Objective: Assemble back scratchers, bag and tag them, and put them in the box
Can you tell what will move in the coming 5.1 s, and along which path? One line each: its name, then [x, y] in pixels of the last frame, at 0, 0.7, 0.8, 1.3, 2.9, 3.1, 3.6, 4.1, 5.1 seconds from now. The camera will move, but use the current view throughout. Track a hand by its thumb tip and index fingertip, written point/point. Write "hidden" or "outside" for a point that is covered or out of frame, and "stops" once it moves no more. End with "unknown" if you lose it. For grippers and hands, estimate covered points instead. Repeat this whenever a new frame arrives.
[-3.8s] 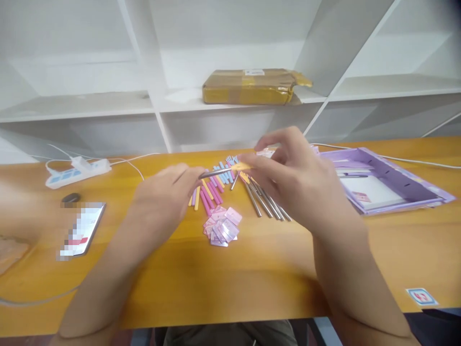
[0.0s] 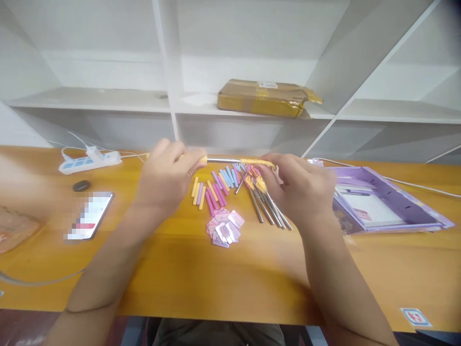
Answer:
yellow telescopic back scratcher: [225, 161] [228, 176] [230, 185] [229, 160] [258, 146] [260, 145] [221, 167] [220, 167] [222, 171]
left hand: [201, 159]/[202, 161] [214, 175]/[205, 181] [217, 182]/[207, 186] [188, 155]/[181, 163] [161, 143]/[157, 144] [162, 142]/[159, 143] [211, 167]/[204, 170] [209, 165]/[202, 170] [198, 170]/[198, 175]
right hand: [259, 164]/[260, 163] [251, 180]/[253, 191] [248, 188]/[257, 202] [278, 159]/[275, 164] unknown

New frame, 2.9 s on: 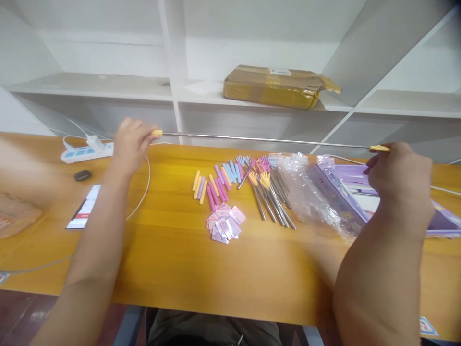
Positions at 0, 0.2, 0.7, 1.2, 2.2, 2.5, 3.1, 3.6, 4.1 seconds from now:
yellow telescopic back scratcher: [265, 139] [267, 138] [223, 161] [222, 161] [225, 165] [222, 167] [222, 147] [223, 155] [230, 152]
left hand: [160, 133]/[157, 134] [161, 131]/[159, 133] [212, 160]/[206, 163] [211, 158]/[203, 163] [199, 163]/[198, 168] [192, 165]/[191, 171] [167, 151]/[158, 158] [169, 154]/[161, 159] [171, 154]/[163, 161]

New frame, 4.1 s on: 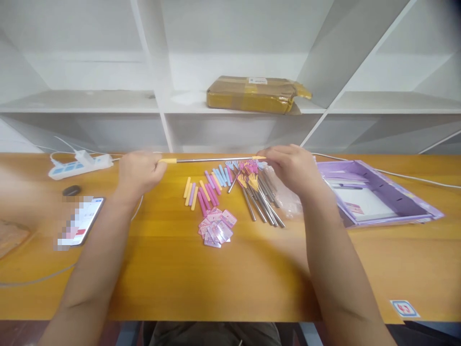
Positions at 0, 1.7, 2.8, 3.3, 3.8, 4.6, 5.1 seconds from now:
yellow telescopic back scratcher: [215, 160] [256, 149] hidden [196, 195] [198, 196] [224, 229] [220, 226]
clear plastic bag: hidden hidden hidden [299, 190] [301, 191] [176, 236] [167, 245]
left hand: [159, 165]/[151, 172] [111, 147]/[126, 146] unknown
right hand: [271, 156]/[257, 160] [382, 153]/[382, 148] [286, 187]/[281, 187] [297, 197]/[312, 189] [313, 191]/[321, 186] [208, 256]/[204, 230] [207, 239]/[213, 240]

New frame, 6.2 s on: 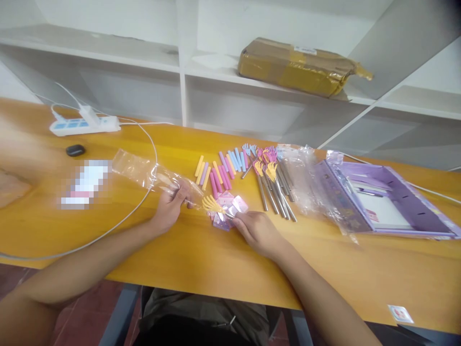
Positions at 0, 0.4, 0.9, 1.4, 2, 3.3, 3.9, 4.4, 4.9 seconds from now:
yellow telescopic back scratcher: [228, 216] [228, 215] [227, 216] [228, 216] [229, 216] [229, 220] [221, 222] [204, 204] [190, 201]
clear plastic bag: [157, 179] [159, 180] [162, 184] [172, 188] [171, 188] [174, 197] [185, 207] [178, 189] [166, 185]
left hand: [188, 185]/[187, 197] [196, 193]/[198, 195] [202, 197]/[201, 198] [203, 200]/[202, 204] [206, 203]/[206, 206] [209, 209]/[207, 206] [212, 217]/[213, 217] [195, 193]/[203, 201] [202, 200]/[209, 206]
right hand: [234, 220]/[239, 230] [232, 218]/[241, 233] [232, 219]/[236, 230] [232, 219]/[237, 229] [233, 219]/[237, 228] [229, 223]/[236, 230] [224, 224]/[230, 232] [226, 218]/[228, 228] [225, 223]/[220, 226]

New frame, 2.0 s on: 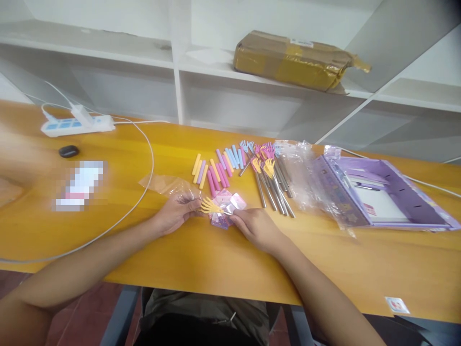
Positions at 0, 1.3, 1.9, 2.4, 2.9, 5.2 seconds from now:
yellow telescopic back scratcher: [227, 214] [227, 218] [219, 221] [201, 202] [187, 200] [159, 250]
clear plastic bag: [167, 187] [170, 197] [181, 207] [174, 188] [162, 185] [127, 254]
left hand: [202, 202]/[204, 205] [207, 208]/[205, 205] [210, 216]/[211, 215] [192, 192]/[200, 200] [199, 199]/[206, 205] [204, 245]/[204, 252]
right hand: [231, 217]/[235, 226] [227, 221]/[234, 228] [222, 223]/[229, 230] [224, 217]/[226, 226] [222, 222]/[218, 225] [218, 239]/[218, 239]

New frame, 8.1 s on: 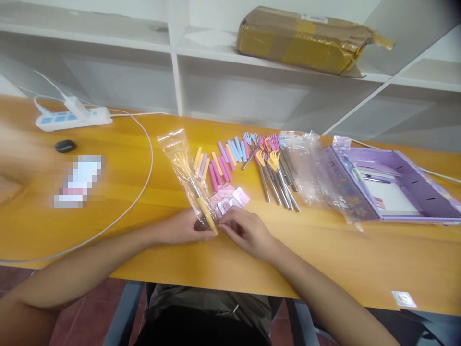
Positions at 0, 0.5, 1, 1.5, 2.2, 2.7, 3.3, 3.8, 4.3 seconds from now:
yellow telescopic back scratcher: [195, 190] [197, 196] [200, 193] [198, 193] [203, 202] [208, 201] [206, 222] [209, 236] [186, 243]
clear plastic bag: [190, 183] [192, 186] [196, 184] [193, 184] [199, 194] [206, 192] [205, 219] [211, 246] [182, 252]
left hand: [218, 236]/[214, 230] [219, 238]/[217, 232] [220, 241]/[216, 232] [221, 240]/[219, 233] [220, 251]/[213, 257] [215, 245]/[213, 254] [202, 194]/[203, 195] [212, 202]/[200, 187] [212, 209]/[208, 197]
right hand: [222, 226]/[221, 228] [219, 229]/[228, 232] [220, 230]/[232, 238] [216, 237]/[229, 230] [216, 247]/[214, 253] [218, 244]/[224, 247] [216, 267]/[230, 262] [235, 204]/[241, 205] [236, 204]/[243, 206]

